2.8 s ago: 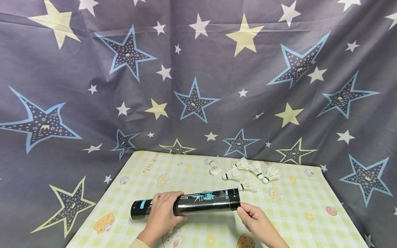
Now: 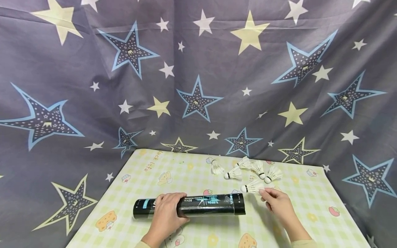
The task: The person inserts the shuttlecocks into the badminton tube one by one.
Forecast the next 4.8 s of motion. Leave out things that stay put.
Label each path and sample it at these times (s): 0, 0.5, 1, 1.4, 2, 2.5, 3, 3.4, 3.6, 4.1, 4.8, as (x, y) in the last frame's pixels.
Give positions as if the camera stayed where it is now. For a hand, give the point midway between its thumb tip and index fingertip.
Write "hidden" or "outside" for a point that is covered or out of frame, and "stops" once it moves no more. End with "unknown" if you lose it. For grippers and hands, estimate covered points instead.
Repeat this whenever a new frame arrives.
white shuttlecock: (253, 187) (256, 189) (255, 197) (250, 199) (246, 199) hidden hidden hidden hidden hidden hidden
right hand: (253, 190) (257, 194) (255, 200) (248, 202) (239, 207) (237, 209) (238, 215) (237, 215) (237, 214) (243, 181) (235, 178)

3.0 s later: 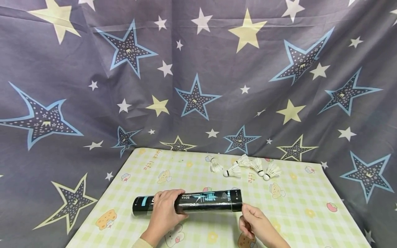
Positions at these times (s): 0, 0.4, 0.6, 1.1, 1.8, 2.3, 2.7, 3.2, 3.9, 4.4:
white shuttlecock: (233, 171) (233, 171) (233, 171) (233, 171) (233, 175) (255, 186) (252, 197) (248, 197) (244, 195) (243, 196)
right hand: (237, 212) (237, 212) (236, 211) (242, 179) (234, 176) (256, 188) (253, 198) (247, 201) (242, 197) (238, 203)

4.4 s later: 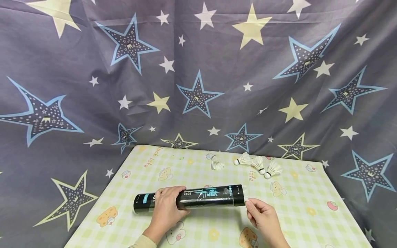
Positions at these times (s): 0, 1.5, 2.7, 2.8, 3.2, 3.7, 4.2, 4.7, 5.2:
white shuttlecock: (273, 169) (273, 169) (271, 171) (270, 171) (268, 182) (263, 193) (249, 197) stops
right hand: (239, 202) (233, 204) (271, 169) (271, 170) (269, 182) (263, 199) (243, 204) (239, 209) (234, 209)

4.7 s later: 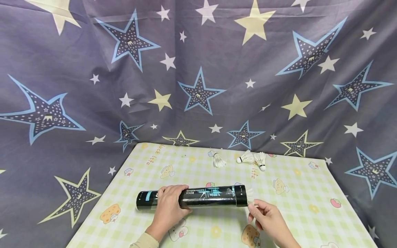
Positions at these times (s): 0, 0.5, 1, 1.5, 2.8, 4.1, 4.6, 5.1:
white shuttlecock: (261, 161) (261, 161) (261, 161) (261, 161) (259, 167) (249, 197) (247, 200) hidden
right hand: (241, 207) (236, 207) (232, 212) (247, 188) (256, 165) (242, 207) (241, 210) (235, 214)

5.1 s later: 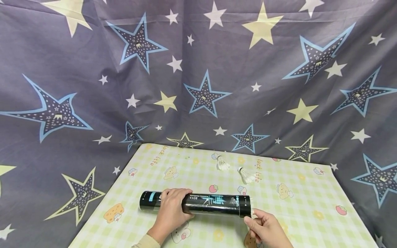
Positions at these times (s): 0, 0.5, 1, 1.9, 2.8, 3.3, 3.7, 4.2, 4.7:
white shuttlecock: (246, 175) (246, 175) (246, 175) (246, 175) (246, 175) (242, 176) (243, 178) (271, 197) (280, 208)
right hand: (238, 217) (235, 216) (235, 218) (249, 186) (241, 178) (239, 176) (244, 176) (271, 199) (252, 214)

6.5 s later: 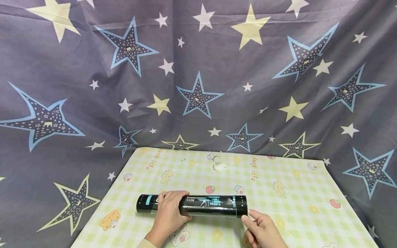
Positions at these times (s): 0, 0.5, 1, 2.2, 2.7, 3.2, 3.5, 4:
white shuttlecock: (218, 163) (218, 163) (218, 163) (218, 163) (221, 164) (256, 182) (268, 193) (259, 195)
right hand: (233, 214) (231, 216) (238, 214) (218, 165) (223, 165) (257, 180) (269, 197) (258, 196)

